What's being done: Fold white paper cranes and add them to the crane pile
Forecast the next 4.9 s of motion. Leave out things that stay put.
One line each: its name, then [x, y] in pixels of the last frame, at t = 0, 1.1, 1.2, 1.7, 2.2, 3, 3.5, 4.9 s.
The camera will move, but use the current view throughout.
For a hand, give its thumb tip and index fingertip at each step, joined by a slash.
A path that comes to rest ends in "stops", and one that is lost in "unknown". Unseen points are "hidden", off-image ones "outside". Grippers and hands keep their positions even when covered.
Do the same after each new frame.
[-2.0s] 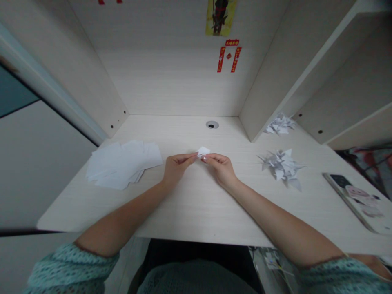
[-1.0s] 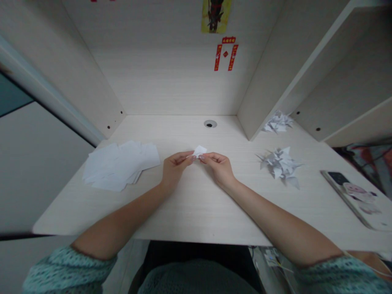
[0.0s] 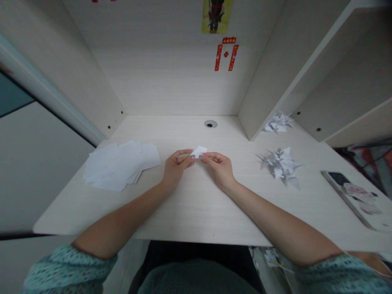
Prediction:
folded white origami paper: [199, 151] [198, 156] [197, 156] [201, 156] [204, 156] stops
left hand: [195, 157]/[192, 152] [200, 163]/[199, 166] [200, 162]/[200, 165] [202, 164]/[203, 164] [203, 165]/[205, 164] [205, 168]/[206, 164] [205, 167]/[206, 164] [204, 170]/[203, 173]
right hand: [202, 158]/[202, 156] [201, 159]/[212, 158] [202, 158]/[213, 158] [205, 155]/[219, 155] [200, 161]/[204, 151] [205, 156]/[208, 149] stops

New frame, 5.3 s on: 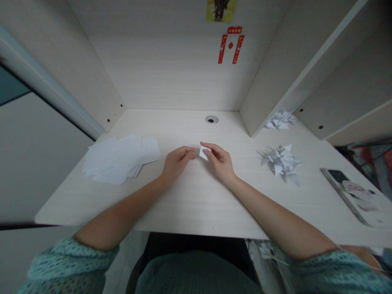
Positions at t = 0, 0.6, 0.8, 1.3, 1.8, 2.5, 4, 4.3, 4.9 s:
folded white origami paper: [204, 152] [198, 150] [196, 150] [200, 151] [197, 150] [196, 149] [197, 151] [201, 151] [201, 152]
left hand: [195, 152]/[197, 153] [194, 148]/[193, 153] [194, 149]/[194, 149] [195, 151]/[196, 145] [193, 149]/[194, 144] [192, 149]/[193, 143] [199, 156]/[197, 143] stops

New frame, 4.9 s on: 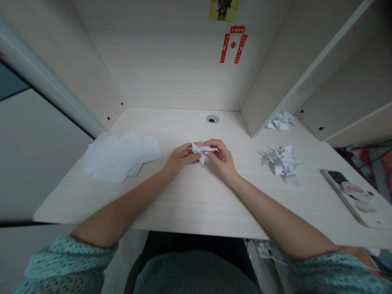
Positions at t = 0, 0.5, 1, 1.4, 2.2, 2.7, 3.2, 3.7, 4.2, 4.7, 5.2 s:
left hand: [200, 156]/[200, 145] [204, 162]/[203, 148] [204, 162]/[203, 149] [204, 160]/[203, 148] [198, 152]/[194, 136] [197, 153]/[197, 139] [196, 155]/[198, 141] [198, 155]/[199, 144] [196, 154]/[199, 145] [195, 152]/[197, 144] [194, 151]/[195, 144]

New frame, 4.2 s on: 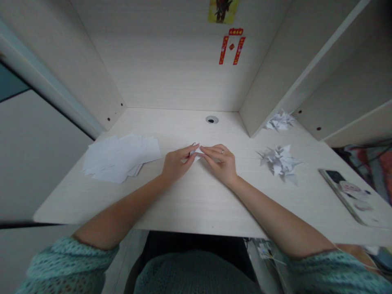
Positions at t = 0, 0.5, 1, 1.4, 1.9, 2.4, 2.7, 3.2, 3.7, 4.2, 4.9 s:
left hand: [196, 155]/[199, 145] [195, 153]/[196, 144] [194, 151]/[195, 144] [194, 151]/[195, 144] [193, 152]/[192, 138] [197, 157]/[198, 145] [201, 162]/[202, 145] [196, 156]/[198, 145] [196, 158]/[200, 147] [196, 158]/[200, 148] [199, 161]/[200, 144]
right hand: [203, 156]/[199, 149] [204, 154]/[201, 148] [205, 155]/[201, 150] [205, 155]/[201, 150] [201, 156]/[202, 141] [200, 158]/[198, 151] [204, 154]/[200, 150] [202, 156]/[201, 144] [204, 154]/[200, 146] [205, 155]/[202, 141] [205, 153]/[202, 143]

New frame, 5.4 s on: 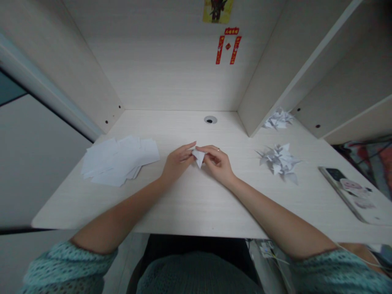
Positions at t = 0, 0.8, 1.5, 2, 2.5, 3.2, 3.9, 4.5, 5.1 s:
left hand: [198, 156]/[196, 143] [195, 154]/[195, 145] [197, 156]/[196, 152] [196, 152]/[196, 152] [198, 156]/[196, 150] [199, 157]/[197, 154] [193, 149]/[194, 150] [189, 146]/[191, 148] [200, 158]/[200, 159]
right hand: [204, 157]/[196, 150] [200, 157]/[197, 150] [202, 157]/[201, 152] [202, 153]/[200, 151] [201, 156]/[200, 152] [199, 157]/[198, 154] [195, 160]/[196, 167] [195, 162]/[195, 168] [198, 157]/[198, 168]

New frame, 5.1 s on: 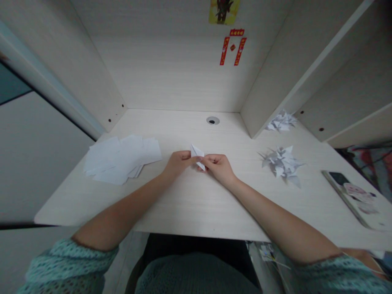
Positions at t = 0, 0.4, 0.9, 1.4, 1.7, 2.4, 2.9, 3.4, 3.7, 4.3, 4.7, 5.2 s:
folded white origami paper: [198, 157] [196, 159] [196, 159] [194, 159] [193, 159] [198, 156] [208, 144] [197, 150] stops
left hand: [202, 159]/[202, 159] [201, 156]/[202, 161] [198, 154]/[200, 155] [190, 144]/[193, 149] [186, 141]/[189, 145] [193, 147]/[195, 152] [193, 148]/[195, 147] [198, 151]/[201, 153] [196, 151]/[200, 151] stops
right hand: [200, 158]/[200, 168] [198, 162]/[199, 170] [197, 163]/[197, 170] [196, 165]/[197, 172] [195, 165]/[197, 173] [197, 161]/[199, 169] [208, 151]/[205, 158] [201, 161]/[199, 145] [201, 159]/[200, 147] [203, 157]/[200, 153] [200, 161]/[197, 157] [200, 162]/[197, 161]

